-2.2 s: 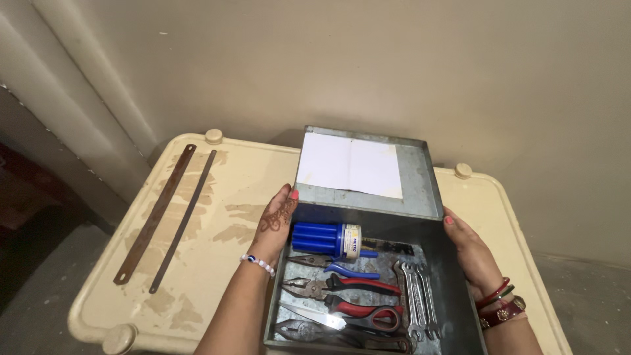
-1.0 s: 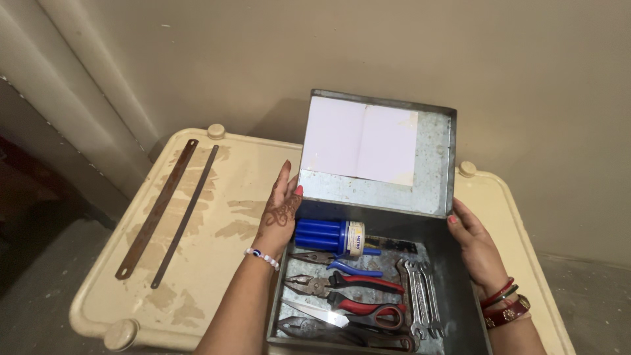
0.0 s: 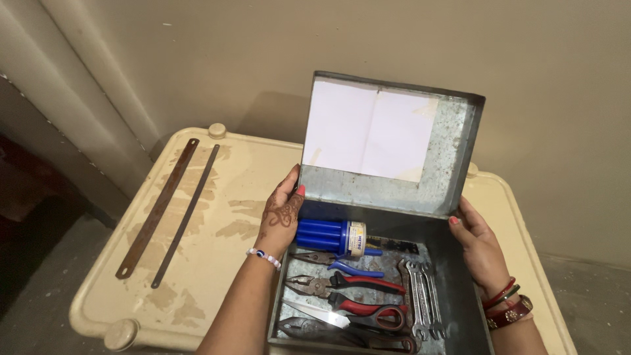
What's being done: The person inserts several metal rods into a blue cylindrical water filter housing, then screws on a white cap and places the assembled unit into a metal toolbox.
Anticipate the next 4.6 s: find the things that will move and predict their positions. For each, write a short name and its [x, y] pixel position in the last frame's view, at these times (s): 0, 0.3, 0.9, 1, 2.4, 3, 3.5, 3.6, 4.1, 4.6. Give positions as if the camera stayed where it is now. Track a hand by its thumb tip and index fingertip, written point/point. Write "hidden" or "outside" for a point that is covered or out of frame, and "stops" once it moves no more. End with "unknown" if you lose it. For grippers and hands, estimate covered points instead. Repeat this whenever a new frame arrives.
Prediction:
grey metal toolbox lid: [388, 145] [393, 142] [395, 140] [397, 140] [395, 140] [401, 152] [404, 174] [401, 184] [405, 196] [400, 212]
left hand: [300, 193]/[298, 169] [300, 191]/[298, 167] [298, 186]/[298, 164] [298, 184]/[298, 164] [288, 181]/[289, 160] [276, 186]/[288, 166] [279, 194]/[291, 174] [275, 196]/[289, 175] [268, 196]/[287, 175] [258, 200]/[283, 177]
right hand: [453, 220]/[457, 196] [453, 220]/[458, 195] [454, 221]/[461, 194] [453, 221]/[461, 194] [446, 220]/[460, 188] [449, 215]/[455, 193] [504, 213]/[467, 186] [523, 216]/[467, 187] [532, 220]/[467, 195] [548, 236]/[474, 207]

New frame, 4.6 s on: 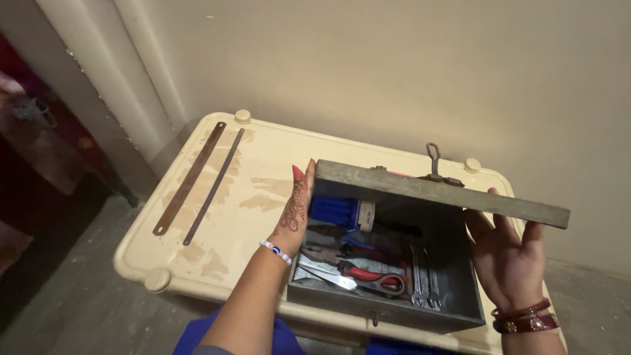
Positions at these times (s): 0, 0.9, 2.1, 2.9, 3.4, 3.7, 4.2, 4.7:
grey metal toolbox lid: [419, 189] [415, 209] [407, 220] [403, 226] [401, 233] [400, 238] [400, 236] [396, 241]
left hand: [298, 172]/[313, 158] [302, 202]/[311, 180] [296, 225]/[305, 181] [295, 229]/[300, 198] [300, 229]/[309, 208] [295, 234]/[293, 206] [296, 241]/[299, 211] [300, 241]/[301, 222]
right hand: [548, 211]/[484, 190] [545, 239]/[493, 211] [575, 278]/[515, 228] [536, 290]/[521, 248] [529, 297]/[512, 259] [531, 306]/[510, 265] [516, 308]/[519, 272] [520, 326]/[513, 290]

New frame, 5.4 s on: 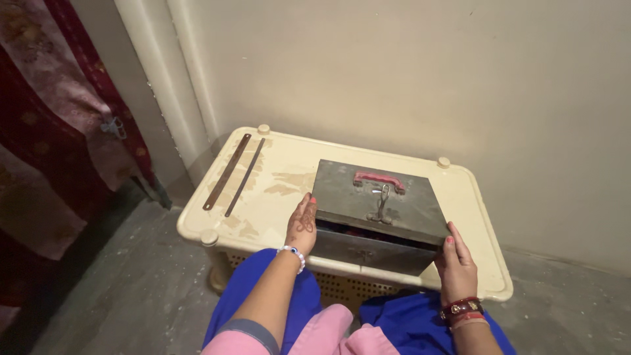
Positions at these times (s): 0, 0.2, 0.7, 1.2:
right hand: [449, 239]/[449, 224] [447, 242]/[449, 227] [447, 244]/[447, 230] [414, 261]/[440, 227]

